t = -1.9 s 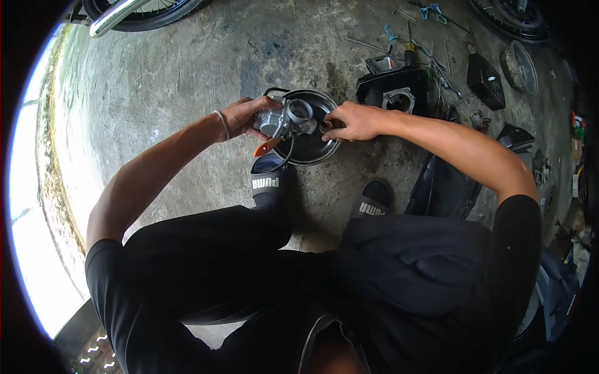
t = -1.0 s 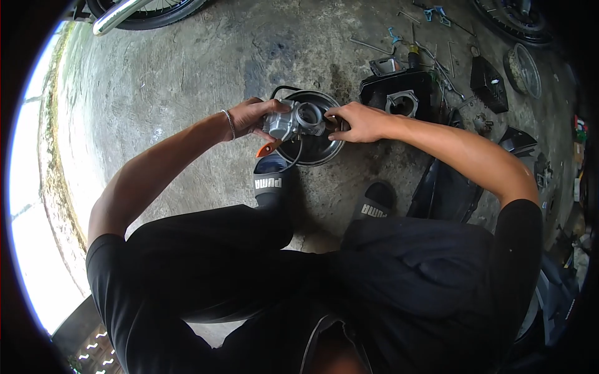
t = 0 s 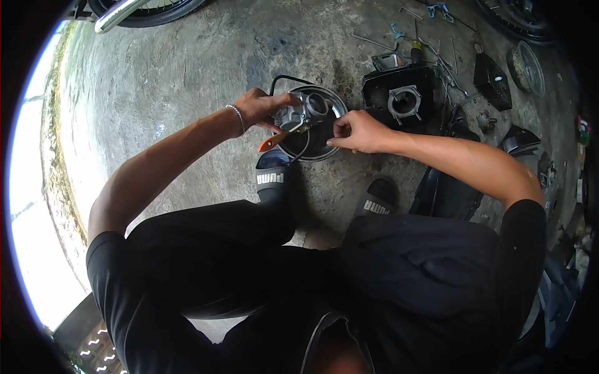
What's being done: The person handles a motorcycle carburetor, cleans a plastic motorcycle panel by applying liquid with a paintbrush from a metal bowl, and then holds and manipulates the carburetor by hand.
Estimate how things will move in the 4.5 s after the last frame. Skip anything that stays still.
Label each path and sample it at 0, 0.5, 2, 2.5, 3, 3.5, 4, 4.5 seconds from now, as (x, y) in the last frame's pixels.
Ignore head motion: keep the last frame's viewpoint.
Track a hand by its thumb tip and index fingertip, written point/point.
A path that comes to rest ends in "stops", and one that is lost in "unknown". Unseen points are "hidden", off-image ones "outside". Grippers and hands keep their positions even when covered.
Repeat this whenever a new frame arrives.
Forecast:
silver carburetor with black hose: (301, 112) (304, 112) (304, 123) (307, 125) stops
left hand: (295, 103)/(290, 113) (295, 100)/(293, 111) (293, 122)/(292, 130) (293, 123)/(292, 132) (296, 127)/(296, 130) stops

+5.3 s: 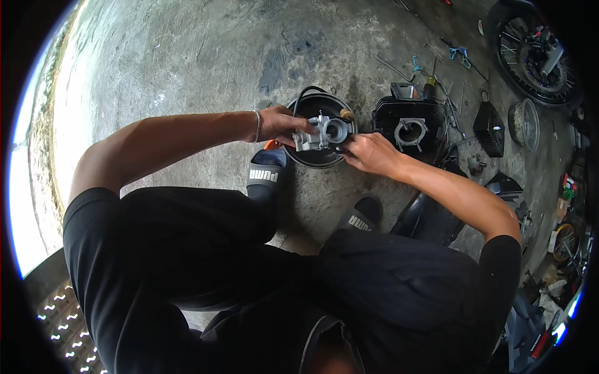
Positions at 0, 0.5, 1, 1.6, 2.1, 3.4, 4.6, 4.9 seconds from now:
silver carburetor with black hose: (320, 134) (322, 129) (322, 131) (322, 125) (318, 137) (319, 133) (317, 152) (315, 152)
left hand: (311, 130)/(306, 134) (310, 123)/(309, 131) (310, 125)/(309, 132) (310, 118)/(313, 124) (309, 132)/(306, 140) (303, 148)/(303, 128) (297, 160)/(319, 143) (299, 162)/(315, 146)
right hand: (350, 154)/(347, 148) (348, 155)/(345, 148) (346, 157)/(343, 150) (346, 154)/(347, 148) (360, 143)/(356, 137) (350, 96)/(340, 90) (357, 132)/(352, 124) (357, 129)/(351, 123)

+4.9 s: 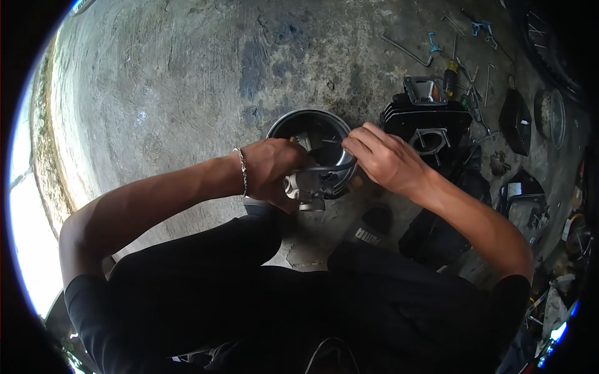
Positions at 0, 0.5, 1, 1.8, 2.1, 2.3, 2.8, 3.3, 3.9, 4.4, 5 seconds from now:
silver carburetor with black hose: (307, 187) (296, 189) (295, 166) (305, 161) (311, 155) (307, 150) (304, 157) (310, 145) (311, 141) (303, 146) (328, 125)
left hand: (289, 199)/(307, 176) (284, 200)/(281, 172) (292, 179)/(290, 151) (281, 161)/(310, 136) (282, 165)/(291, 132) (298, 194)/(296, 178) (309, 178)/(302, 170) (309, 162)/(307, 158) (313, 162)/(311, 155) (307, 155)/(306, 149) (302, 169)/(300, 160)
right hand: (359, 150)/(351, 145) (352, 153)/(348, 147) (355, 166)/(352, 157) (318, 190)/(348, 160) (319, 177)/(355, 168) (313, 171)/(352, 168) (310, 189)/(349, 158) (319, 180)/(362, 143) (319, 174)/(360, 136) (313, 177)/(349, 127) (346, 160)/(362, 147)

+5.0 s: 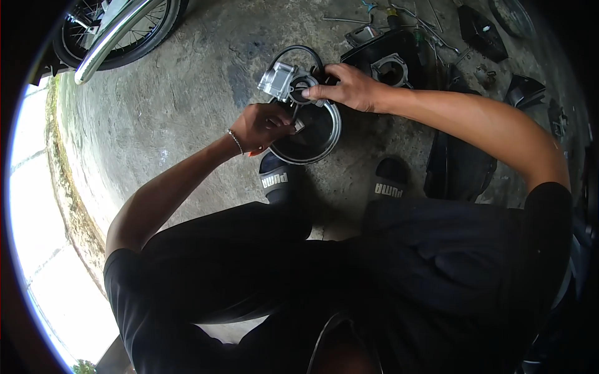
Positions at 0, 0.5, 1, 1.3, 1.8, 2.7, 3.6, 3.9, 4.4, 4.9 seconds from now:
silver carburetor with black hose: (286, 83) (287, 85) (290, 95) (284, 94) (291, 90) (281, 96) (251, 86) (267, 116) (294, 148) (296, 157)
left hand: (289, 131)/(286, 126) (266, 138)/(265, 132) (272, 129)/(271, 128) (277, 127)/(271, 129) (290, 134)/(288, 116) (304, 121)/(294, 94) (279, 113)/(269, 91) (295, 132)/(282, 108) (299, 136)/(300, 128) (301, 138)/(300, 129)
right hand: (308, 100)/(326, 93) (311, 95)/(304, 101) (315, 103)/(306, 108) (308, 101)/(299, 106) (311, 99)/(307, 102) (301, 112)/(297, 106) (309, 86)/(320, 87) (331, 96)/(325, 85) (327, 126)/(320, 117) (322, 131)/(309, 122)

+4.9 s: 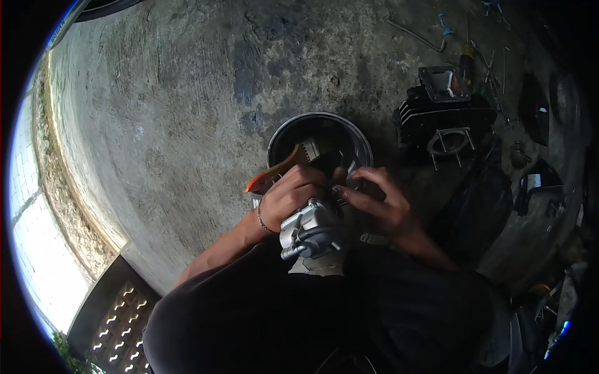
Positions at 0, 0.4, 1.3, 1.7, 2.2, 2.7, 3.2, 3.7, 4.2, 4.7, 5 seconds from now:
silver carburetor with black hose: (312, 230) (309, 239) (321, 250) (327, 252) (336, 225) (341, 222) (333, 237) (329, 246) (330, 248) (328, 252) (327, 243)
left hand: (323, 204)/(325, 195) (321, 205)/(321, 197) (331, 215)/(332, 214) (335, 217)/(335, 220) (333, 210)/(337, 195) (324, 210)/(323, 181) (308, 197)/(316, 184) (315, 200)/(323, 191) (311, 197)/(316, 190) (314, 197)/(319, 188) (316, 198)/(324, 190)
right hand: (349, 197)/(340, 190) (351, 194)/(339, 187) (344, 223)/(345, 214) (348, 227)/(349, 218) (339, 241)/(338, 206) (335, 234)/(341, 194) (339, 223)/(338, 213) (338, 231)/(331, 227) (339, 232)/(332, 231) (336, 234)/(330, 237) (339, 230)/(333, 229)

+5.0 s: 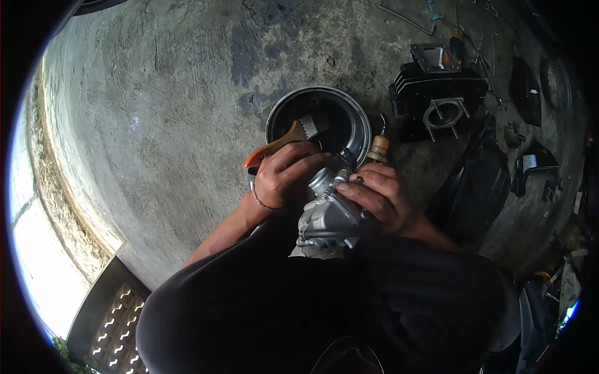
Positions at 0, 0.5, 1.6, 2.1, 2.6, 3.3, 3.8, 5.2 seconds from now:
silver carburetor with black hose: (330, 213) (362, 178) (528, 111) (510, 84) (507, 75) (508, 78) (508, 78) hidden
large black plastic motorcycle panel: (473, 187) (473, 187) (473, 187) (473, 187) (473, 187) (473, 187) (473, 187) (578, 159)
left hand: (317, 169)/(325, 159) (311, 166)/(320, 144) (252, 156)/(258, 131) (196, 178)/(202, 169) (245, 184)/(241, 179) (228, 188)/(234, 179) (133, 144)/(150, 120) (570, 182)/(578, 156)
right hand: (343, 197)/(338, 190) (355, 191)/(378, 148) (534, 102)/(524, 97) (505, 66)/(509, 86) (521, 85)/(516, 97) (541, 79)/(533, 83) (582, 158)/(580, 152) (572, 225)/(574, 220)

